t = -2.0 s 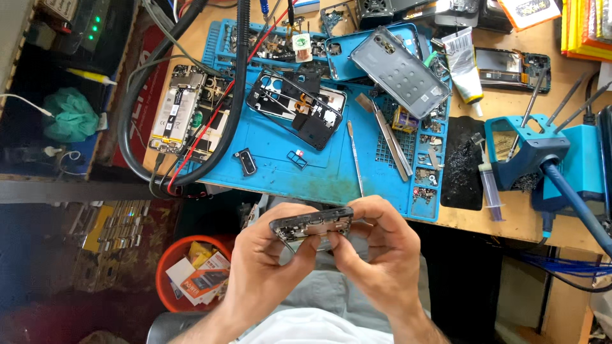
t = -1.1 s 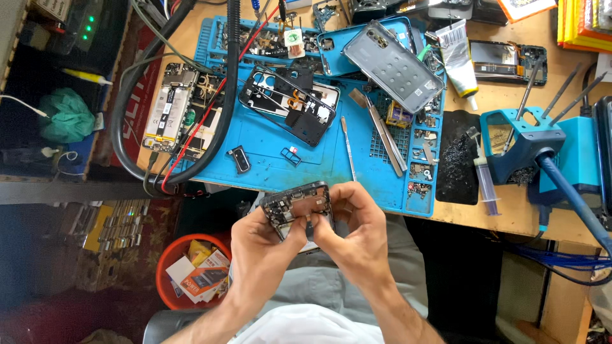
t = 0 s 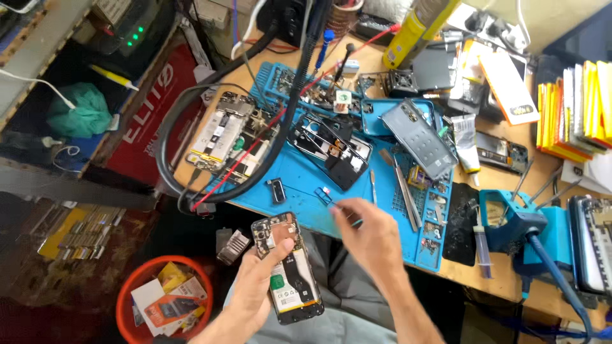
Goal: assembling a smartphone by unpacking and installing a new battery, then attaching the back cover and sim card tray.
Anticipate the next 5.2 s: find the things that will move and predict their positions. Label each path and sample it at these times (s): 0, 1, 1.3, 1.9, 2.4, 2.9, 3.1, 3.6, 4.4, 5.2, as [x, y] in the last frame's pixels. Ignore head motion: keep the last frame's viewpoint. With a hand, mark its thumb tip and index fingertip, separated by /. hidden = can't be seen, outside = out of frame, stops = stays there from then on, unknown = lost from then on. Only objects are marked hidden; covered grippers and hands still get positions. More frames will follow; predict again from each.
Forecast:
opened smartphone with exposed battery: [288, 269] [298, 264] [302, 268] [294, 255] [282, 242] [289, 239] [304, 264] [305, 281] [300, 261] [367, 244]
black plastic phone midframe: [328, 150] [344, 164] [296, 280] [297, 249] [285, 239] [291, 236] [306, 263] [305, 280] [300, 260] [366, 244]
left hand: [291, 240]/[288, 231] [287, 234]/[303, 236] [281, 228]/[314, 228] [271, 224]/[304, 229] [240, 221]/[294, 213] [257, 224]/[292, 214] [279, 240]/[310, 236] [277, 239]/[282, 268] [281, 261]/[290, 246] unknown
right hand: [329, 217]/[332, 212] [359, 201]/[379, 153] [348, 262]/[320, 222] [316, 257]/[319, 218] [275, 281]/[311, 217] [284, 276]/[320, 214] [334, 231]/[329, 208] [316, 238]/[310, 238] [319, 263]/[312, 248] [408, 222]/[401, 223]

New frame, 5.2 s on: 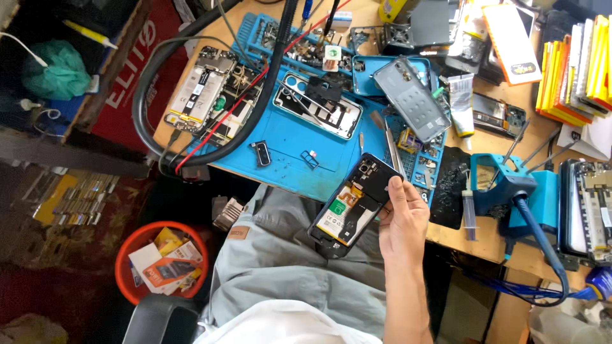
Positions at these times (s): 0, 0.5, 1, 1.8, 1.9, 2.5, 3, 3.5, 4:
opened smartphone with exposed battery: [355, 204] [352, 217] [353, 208] [361, 221] [360, 222] [353, 180] [377, 172] [383, 187] [385, 190]
black plastic phone midframe: [355, 204] [352, 217] [353, 208] [361, 221] [360, 222] [353, 180] [377, 172] [383, 187] [385, 190]
right hand: [397, 182]/[390, 183] [397, 194]/[391, 196] [393, 183]/[390, 183] [408, 199]/[402, 200] [404, 200]/[400, 196] [381, 214]/[396, 161] [393, 184]/[399, 170] [390, 191]/[382, 179] [400, 198]/[390, 184]

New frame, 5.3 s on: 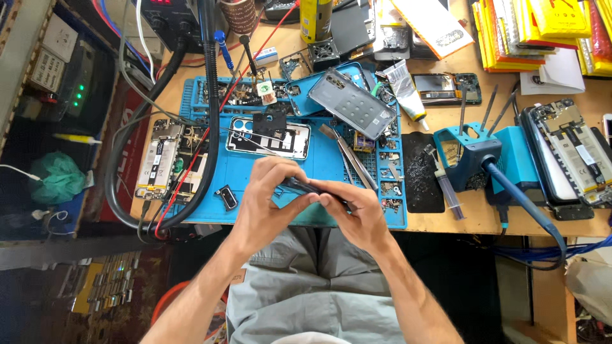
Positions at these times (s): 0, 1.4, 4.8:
opened smartphone with exposed battery: [316, 192] [307, 193] [291, 219]
left hand: [319, 197]/[304, 179] [308, 196]/[301, 182] [286, 224]/[292, 214]
right hand: [320, 194]/[313, 179] [309, 198]/[313, 192] unknown

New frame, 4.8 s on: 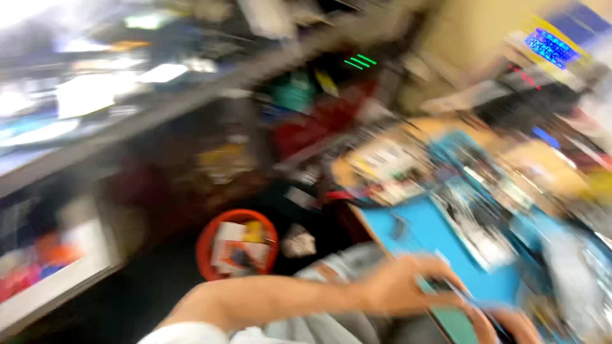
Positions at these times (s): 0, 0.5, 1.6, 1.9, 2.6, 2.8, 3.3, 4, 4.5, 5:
opened smartphone with exposed battery: [469, 306] [493, 313] [484, 340] outside [491, 334] [501, 338] [519, 343] outside outside [519, 339]
black plastic phone midframe: hidden [493, 313] [484, 340] outside [491, 334] [501, 338] [519, 343] outside outside [521, 341]
left hand: [463, 306]/[470, 302] [498, 320]/[511, 307] [539, 315]/[535, 311] [545, 317]/[544, 322] outside/[519, 335] outside [521, 327]/[528, 323] outside outside [504, 286]/[498, 282]

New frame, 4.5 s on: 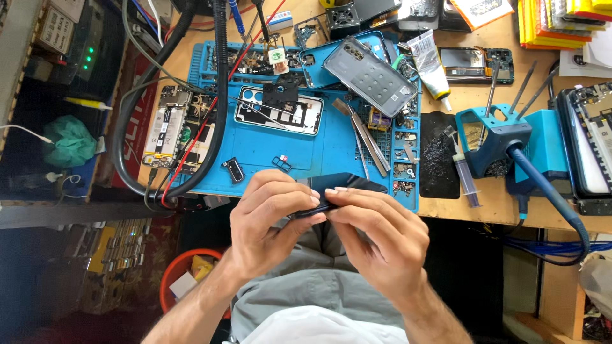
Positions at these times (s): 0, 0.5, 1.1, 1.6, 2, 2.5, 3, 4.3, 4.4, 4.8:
opened smartphone with exposed battery: [330, 194] [321, 186] [320, 177] [313, 181] [320, 190] [310, 175] [325, 189] [338, 195] stops
black plastic phone midframe: [322, 206] [323, 186] [320, 177] [313, 181] [320, 190] [310, 175] [325, 187] [338, 191] stops
left hand: [322, 217]/[314, 202] [271, 164]/[272, 163] [299, 180]/[270, 125] [300, 180]/[287, 171] [316, 195]/[316, 181] [288, 145]/[296, 142] [284, 149]/[313, 153] [334, 205]/[335, 186] stops
right hand: [328, 210]/[332, 212] [350, 227]/[363, 174] [343, 197]/[340, 189] [346, 194]/[337, 182] [334, 196]/[342, 189] [324, 174]/[323, 173] [352, 183]/[338, 191] [375, 196]/[358, 193] stops

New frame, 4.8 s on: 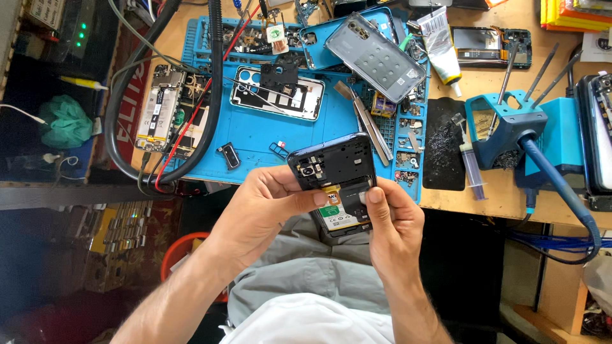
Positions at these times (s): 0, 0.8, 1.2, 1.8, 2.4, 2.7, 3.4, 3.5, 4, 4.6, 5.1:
opened smartphone with exposed battery: [336, 186] [332, 188] [334, 191] [340, 197] [340, 203] [340, 201] [255, 241] [244, 237] [225, 240] [225, 239] [239, 240]
black plastic phone midframe: [336, 182] [332, 183] [334, 186] [340, 192] [340, 199] [340, 196] [255, 239] [244, 235] [225, 238] [225, 237] [239, 239]
small black camera lens cover: [229, 155] [229, 155] [229, 155] [229, 155] [229, 155] [229, 155] [229, 155] [229, 155] [227, 154] [285, 122] [210, 213]
left hand: [330, 200]/[334, 177] [325, 202]/[328, 181] [332, 206]/[335, 187] [336, 213]/[338, 195] [331, 217]/[337, 203] [329, 206]/[337, 189] [229, 218]/[264, 205] [205, 210]/[259, 197] [174, 209]/[239, 199] [173, 209]/[239, 196] [183, 210]/[248, 200]
right hand: [376, 190]/[359, 183] [373, 194]/[358, 184] [345, 202]/[345, 189] [337, 212]/[351, 201] [337, 220]/[346, 193] [334, 214]/[344, 193] [272, 226]/[260, 227] [260, 218]/[258, 227] [228, 169]/[223, 141] [278, 128]/[278, 111] [212, 217]/[207, 199]

